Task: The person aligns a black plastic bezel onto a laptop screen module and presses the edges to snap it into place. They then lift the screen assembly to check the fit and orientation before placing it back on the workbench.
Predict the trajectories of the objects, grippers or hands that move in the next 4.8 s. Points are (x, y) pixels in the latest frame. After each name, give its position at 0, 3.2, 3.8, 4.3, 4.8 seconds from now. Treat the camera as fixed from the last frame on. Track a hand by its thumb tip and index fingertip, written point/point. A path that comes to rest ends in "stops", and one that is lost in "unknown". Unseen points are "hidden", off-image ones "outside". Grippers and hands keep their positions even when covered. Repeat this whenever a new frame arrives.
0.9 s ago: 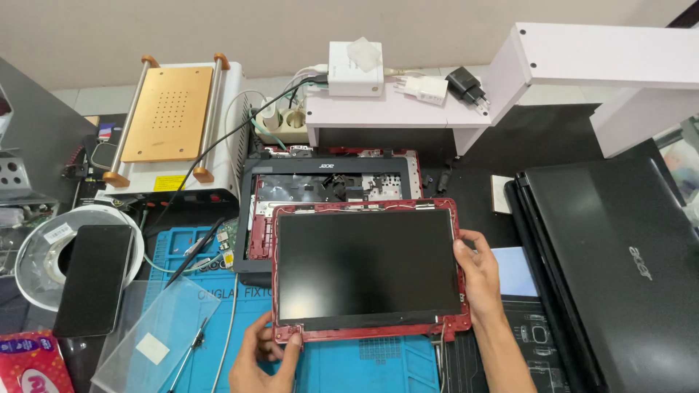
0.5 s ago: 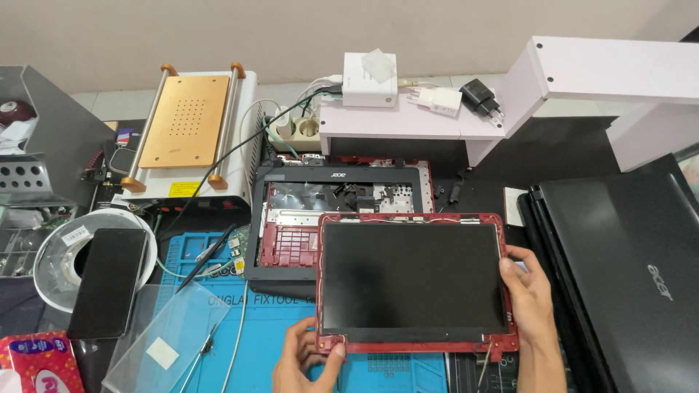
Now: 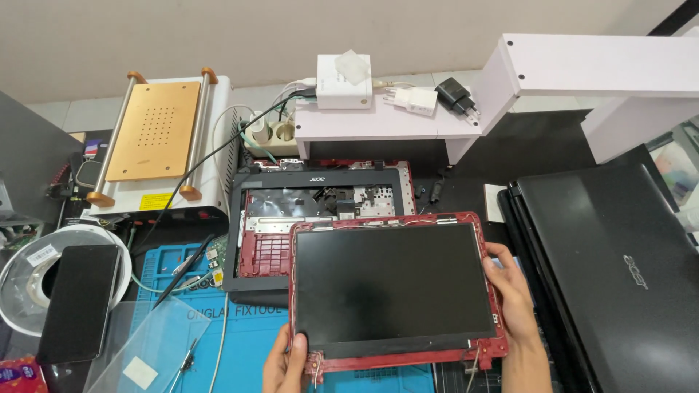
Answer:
red-backed laptop screen assembly: (393, 288) (132, 322) stops
black Acer screen bezel: (315, 216) (320, 229) (324, 226) (324, 222) (331, 224)
red laptop palmrest chassis: (324, 210) (336, 219) (341, 218) (343, 216) (352, 221)
left hand: (300, 336)/(305, 318) (133, 389)/(125, 384) (284, 315)/(275, 281) (263, 311)/(261, 288) (263, 307)/(265, 290)
right hand: (488, 260)/(478, 247) (404, 234)/(421, 220) (413, 235)/(420, 217) (417, 231)/(422, 215) (423, 236)/(424, 206)

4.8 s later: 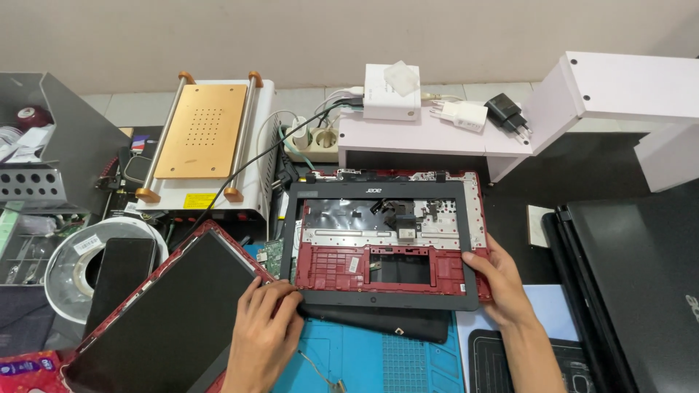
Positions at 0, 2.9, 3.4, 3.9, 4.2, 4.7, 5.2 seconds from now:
red-backed laptop screen assembly: (169, 322) (140, 353) (162, 350) (443, 292) (624, 288) (685, 310) (668, 328)
black Acer screen bezel: (379, 241) (387, 258) stops
right hand: (464, 255)/(463, 223) (257, 309)/(265, 271) (259, 331)/(256, 307) (533, 338)/(516, 302) (648, 371)/(635, 344) outside outside

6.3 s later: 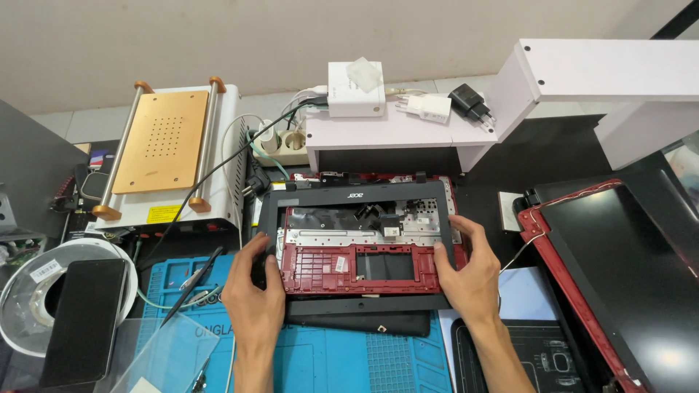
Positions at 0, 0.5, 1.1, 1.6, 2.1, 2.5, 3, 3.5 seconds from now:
red-backed laptop screen assembly: (633, 284) (633, 284) (633, 284) (623, 290) (635, 300) (580, 283) (398, 313) (357, 330)
left hand: (269, 258)/(262, 239) (271, 258)/(264, 238) (274, 253)/(269, 239) (494, 214)/(489, 191) (530, 210)/(521, 218) (454, 235)/(462, 250) (271, 340)/(278, 330) (255, 367)/(260, 355)
right hand: (437, 245)/(453, 218) (441, 245)/(456, 218) (440, 281)/(457, 236) (668, 341)/outside (697, 360)/outside (660, 347)/outside (500, 308)/(489, 285) (453, 306)/(441, 282)

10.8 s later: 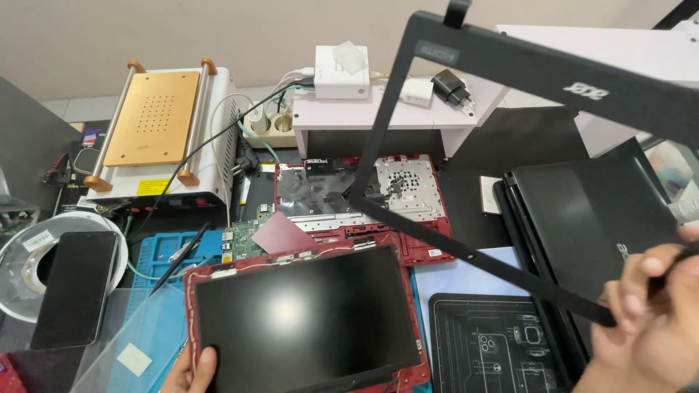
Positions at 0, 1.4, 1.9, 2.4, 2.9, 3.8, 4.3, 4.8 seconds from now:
black Acer screen bezel: (535, 180) (273, 189) (320, 298) (327, 286) (315, 273) (330, 309) (326, 305) (330, 302)
right hand: (684, 269)/(656, 273) (428, 274)/(408, 255) (451, 264)/(451, 241) (434, 283)/(431, 272) (430, 285)/(423, 279) (434, 288)/(426, 273) (428, 301)/(430, 282) (427, 305)/(431, 283)

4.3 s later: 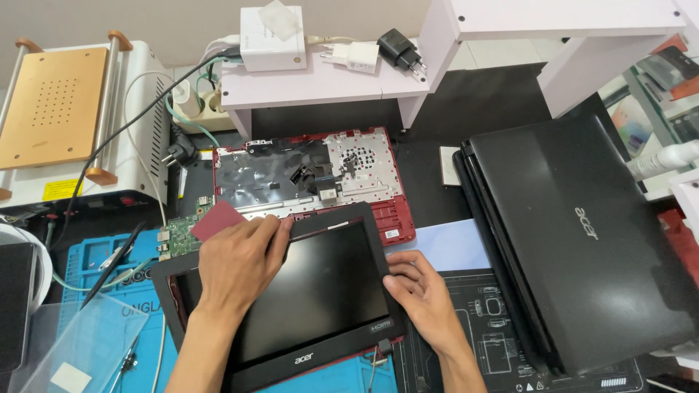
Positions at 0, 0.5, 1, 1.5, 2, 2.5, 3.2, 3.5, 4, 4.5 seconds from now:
black Acer screen bezel: (280, 295) (283, 292) (280, 290) (278, 287) (277, 286) (268, 274) stops
left hand: (288, 220)/(270, 237) (296, 232)/(279, 224) (382, 382)/(355, 353) (377, 359)/(359, 348) (370, 360)/(365, 343) (370, 364)/(367, 346) (369, 371)/(374, 349) (376, 368)/(370, 354) (378, 372)/(375, 357) (381, 375)/(368, 355)
right hand: (386, 281)/(389, 260) (386, 285)/(390, 260) (378, 293)/(391, 277) (381, 282)/(388, 272) (370, 265)/(380, 250) (372, 265)/(380, 240) (374, 333)/(390, 286) stops

